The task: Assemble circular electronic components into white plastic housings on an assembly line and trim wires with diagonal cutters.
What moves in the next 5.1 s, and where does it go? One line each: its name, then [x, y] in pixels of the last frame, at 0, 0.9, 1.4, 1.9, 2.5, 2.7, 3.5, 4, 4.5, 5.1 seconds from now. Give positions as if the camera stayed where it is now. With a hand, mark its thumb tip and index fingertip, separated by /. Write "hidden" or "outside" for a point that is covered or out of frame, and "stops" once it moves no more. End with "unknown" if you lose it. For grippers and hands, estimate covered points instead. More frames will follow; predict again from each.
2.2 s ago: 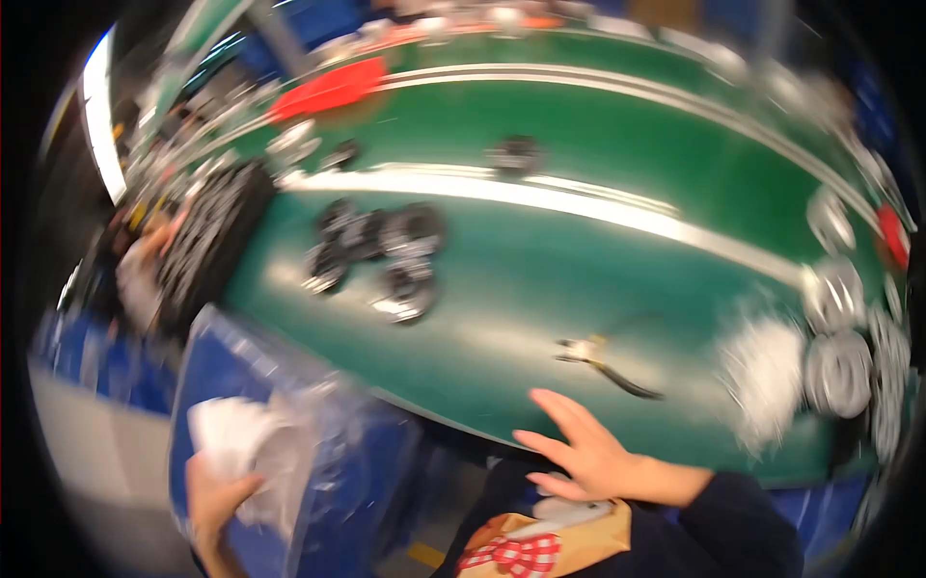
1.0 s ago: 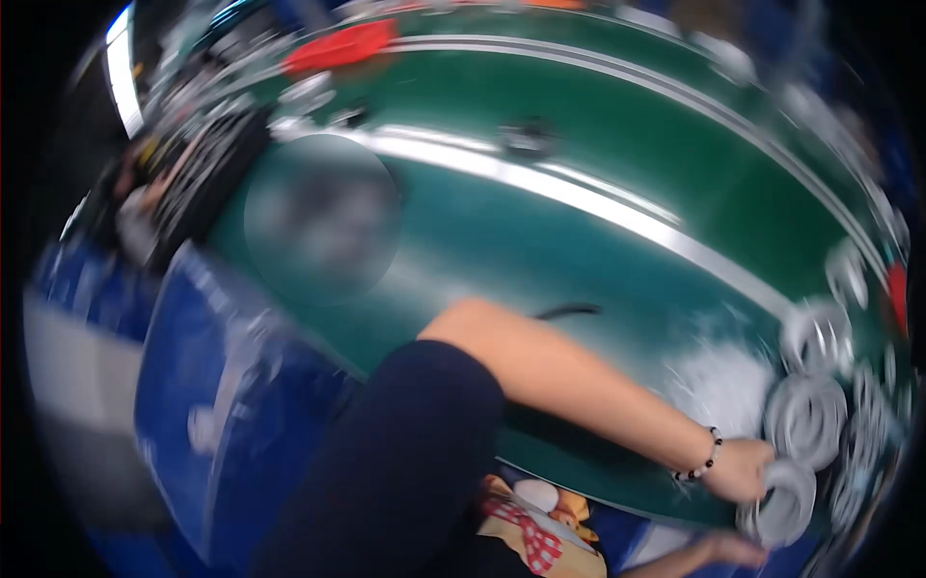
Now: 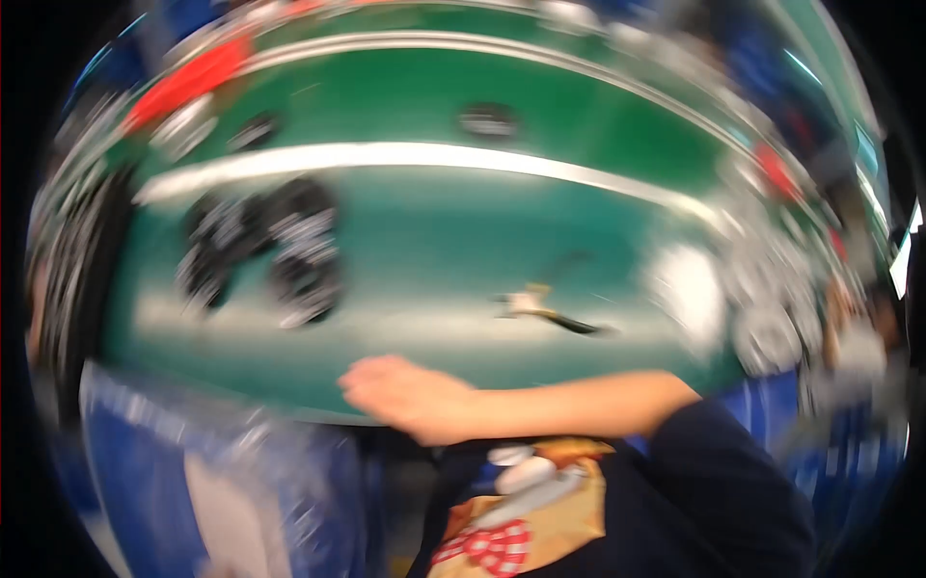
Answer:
stack of white plastic rings: hidden hidden [712, 169] [687, 220] [699, 217] stops
black circular electronic component: [488, 121] [488, 121] [488, 121] [488, 121] [567, 156] [573, 150] [495, 163] [523, 173] [525, 177] [534, 160]
white plastic housing ring: hidden hidden hidden hidden hidden [697, 211] [587, 199] [648, 147] [564, 130] [555, 131]
left hand: [228, 384]/[216, 379] [206, 136]/[214, 136] [641, 158]/[651, 157] [646, 220]/[635, 198] [572, 136]/[558, 114] [577, 134]/[568, 120] [508, 175]/[490, 140] [523, 192]/[499, 141] [485, 142]/[528, 151] [483, 144]/[524, 144]
right hand: [397, 417]/[359, 392] [480, 444]/[439, 420] [585, 398]/[578, 361] [555, 362]/[555, 317] [718, 219]/[735, 212] [727, 220]/[733, 207] [595, 259]/[598, 172] [563, 182]/[583, 156] [517, 207]/[570, 133] [524, 225]/[535, 117]

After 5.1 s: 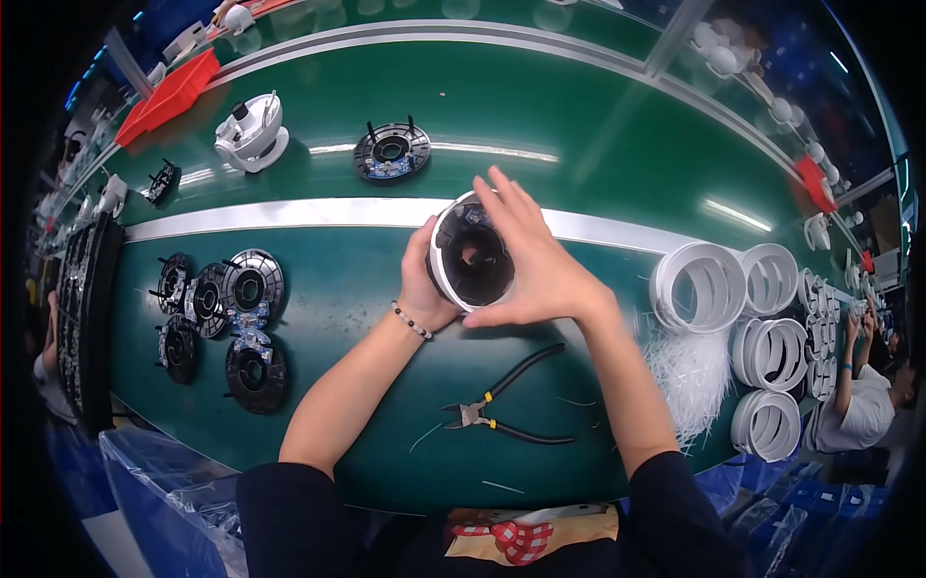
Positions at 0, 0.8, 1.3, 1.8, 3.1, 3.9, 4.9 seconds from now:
black circular electronic component: [473, 256] [518, 261] [612, 173] [710, 201] stops
white plastic housing ring: [476, 251] [525, 258] [620, 173] [711, 201] stops
black circular electronic component: [392, 152] [392, 152] [392, 152] [497, 169] [525, 223] [527, 231] [576, 233]
white plastic housing ring: hidden hidden hidden [641, 263] [505, 222] [504, 233] [545, 234]
left hand: [430, 215]/[482, 205] [456, 213]/[503, 209] [557, 137]/[552, 138] [469, 151]/[458, 124] [448, 192]/[514, 194] [468, 200]/[517, 200] [528, 215]/[548, 199]
right hand: [469, 318]/[488, 180] [465, 304]/[528, 198] [723, 262]/[743, 248] [698, 251]/[704, 217] [483, 263]/[560, 171] [485, 282]/[548, 180] [513, 253]/[595, 207]

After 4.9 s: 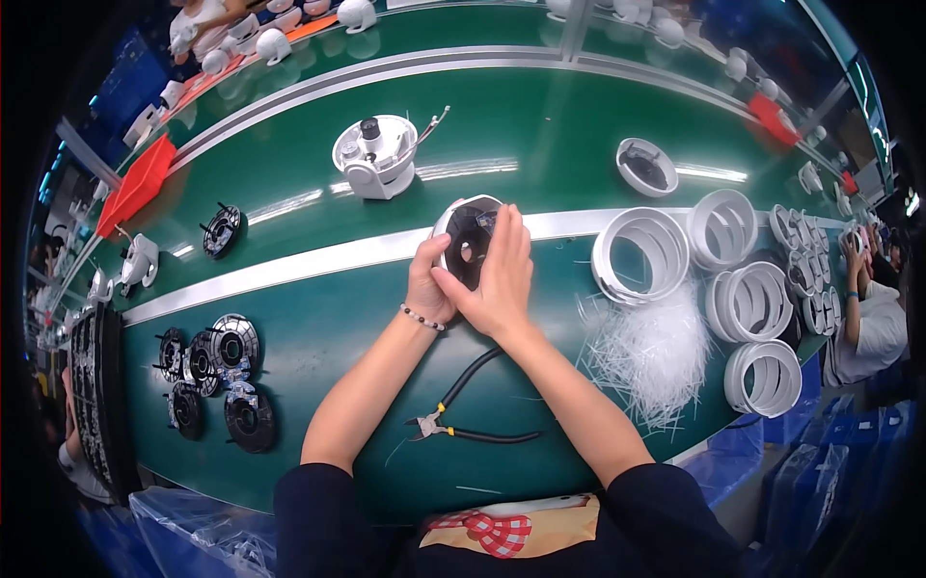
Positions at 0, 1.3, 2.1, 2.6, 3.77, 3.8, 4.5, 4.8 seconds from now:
black circular electronic component: [472, 244] [381, 246] [424, 252] [341, 196] [513, 162] stops
white plastic housing ring: [473, 243] [379, 244] [431, 253] [342, 193] [515, 160] stops
black and yellow diagonal cutters: [449, 419] [449, 419] [449, 419] [438, 421] [613, 139] [612, 139] [665, 139] [598, 404]
thin white cable tie end: hidden hidden hidden hidden hidden hidden [617, 88] [614, 272]
left hand: [440, 233]/[465, 209] [349, 241]/[371, 219] [389, 269]/[387, 208] [315, 190]/[319, 186] [574, 117]/[566, 107] [574, 117]/[565, 105] [611, 77]/[610, 73] [606, 249]/[602, 245]
right hand: [435, 272]/[508, 206] [463, 424]/[445, 312] [481, 178]/[479, 224] [496, 452]/[462, 385] [619, 170]/[638, 157] [618, 170]/[638, 155] [685, 177]/[693, 155] [670, 412]/[651, 353]

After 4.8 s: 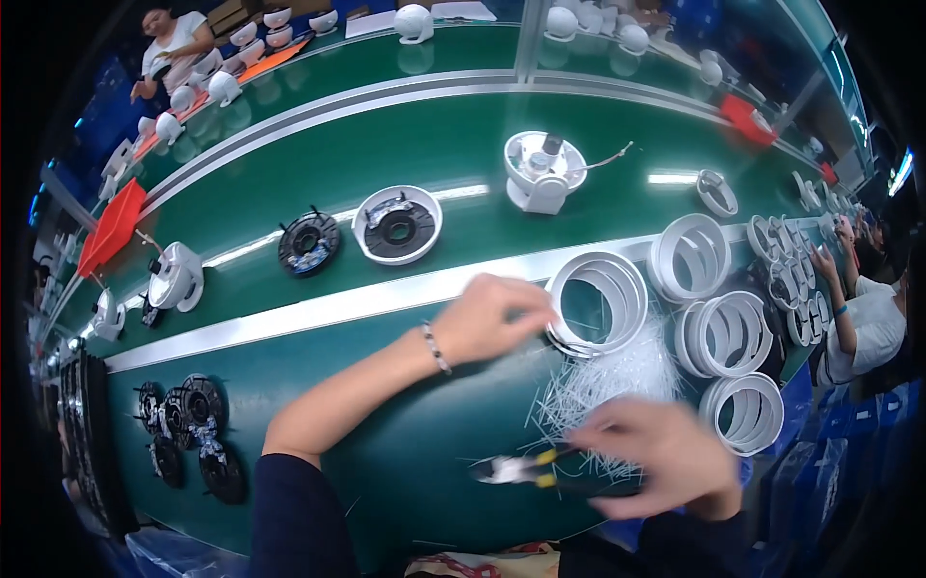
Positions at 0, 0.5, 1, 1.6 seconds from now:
black circular electronic component: [308, 243] [341, 232] [336, 244] [305, 291]
white plastic housing ring: hidden hidden [507, 284] [384, 346]
black and yellow diagonal cutters: [544, 468] [471, 480] stops
left hand: [549, 306]/[548, 300] [342, 216]/[320, 191] [331, 237]/[327, 229] [318, 297]/[295, 280]
right hand: [607, 496]/[587, 435] [627, 283]/[644, 251] [507, 286]/[482, 270] [386, 389]/[393, 280]

